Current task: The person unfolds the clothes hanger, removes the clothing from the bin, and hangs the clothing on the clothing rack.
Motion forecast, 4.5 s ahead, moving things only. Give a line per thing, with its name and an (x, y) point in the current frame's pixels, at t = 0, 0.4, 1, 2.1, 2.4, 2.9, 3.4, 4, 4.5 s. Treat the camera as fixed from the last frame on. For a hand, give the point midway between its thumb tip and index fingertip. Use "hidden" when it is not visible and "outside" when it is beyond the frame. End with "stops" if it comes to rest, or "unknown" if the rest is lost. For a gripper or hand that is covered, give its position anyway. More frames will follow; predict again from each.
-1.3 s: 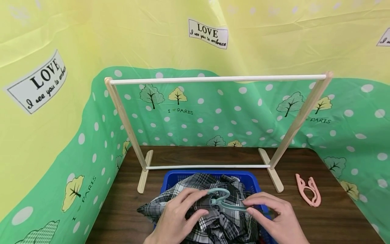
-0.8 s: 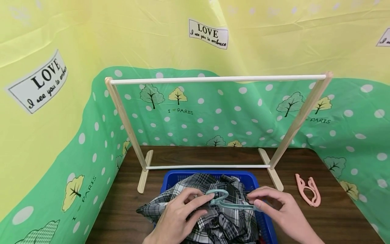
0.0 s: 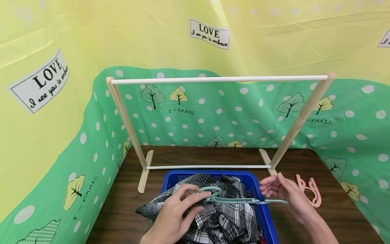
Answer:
teal folding clothes hanger: (211, 199) (208, 195) (207, 197) (204, 192) (200, 188) (196, 184) stops
left hand: (213, 202) (210, 198) (210, 199) (206, 196) (202, 192) (199, 189) stops
right hand: (275, 181) (256, 187) (237, 194) (268, 192) (274, 191) (275, 201) (263, 213) (270, 211) (277, 200)

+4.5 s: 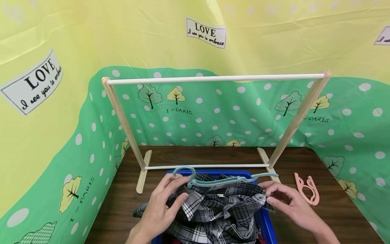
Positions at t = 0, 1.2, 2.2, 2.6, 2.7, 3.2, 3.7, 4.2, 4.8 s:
teal folding clothes hanger: (192, 183) (186, 185) (190, 190) (193, 189) (194, 189) (187, 185) (187, 185) (183, 184) (188, 185)
black and gray plaid shirt: (208, 211) (210, 211) (214, 211) stops
right hand: (275, 199) (272, 191) (277, 187) (282, 183) (282, 183) (282, 183) (281, 183) (282, 183) (285, 185)

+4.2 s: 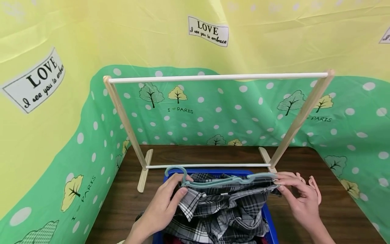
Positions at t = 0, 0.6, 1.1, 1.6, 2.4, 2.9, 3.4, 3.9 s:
teal folding clothes hanger: (185, 183) (190, 184) (188, 184) (191, 184) (197, 187) (196, 188) (200, 192) (199, 193)
black and gray plaid shirt: (215, 209) (216, 210) (215, 211) (212, 212) (210, 213) (208, 213) stops
left hand: (195, 185) (200, 187) (198, 186) (200, 186) (204, 188) (205, 189) (209, 193) (207, 195)
right hand: (284, 184) (287, 185) (287, 192) (283, 204) (274, 207) (266, 204) (248, 209) (256, 197)

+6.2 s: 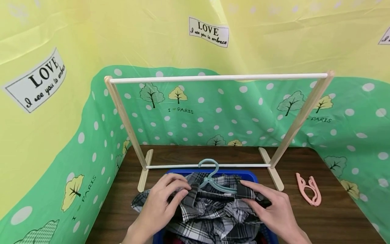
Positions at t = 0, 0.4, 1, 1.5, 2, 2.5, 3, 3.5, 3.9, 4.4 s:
teal folding clothes hanger: (208, 180) (208, 182) (212, 183) (214, 184) (214, 181) (215, 181) (215, 180) (219, 183) (217, 182) (216, 180)
right hand: (250, 192) (249, 193) (243, 193) (241, 194) (244, 192) (246, 192) (242, 191) (237, 195) (241, 194) (246, 194)

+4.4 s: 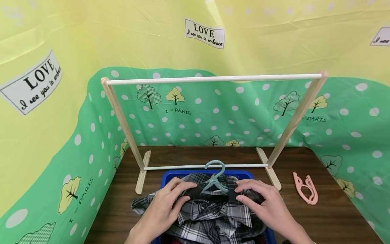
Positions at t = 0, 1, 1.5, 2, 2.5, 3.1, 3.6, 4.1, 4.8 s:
teal folding clothes hanger: (213, 180) (213, 180) (215, 177) (214, 176) (211, 175) (209, 171) (209, 172) (213, 165) (223, 145)
black and gray plaid shirt: (210, 213) (209, 213) (209, 212) (209, 212) (208, 213) (208, 211) (208, 211) (210, 206) (218, 195)
left hand: (200, 194) (195, 191) (195, 190) (194, 191) (192, 190) (190, 186) (188, 185) (165, 192) (158, 225)
right hand: (243, 194) (245, 193) (246, 193) (246, 195) (247, 196) (257, 195) (257, 194) (262, 188) (269, 172)

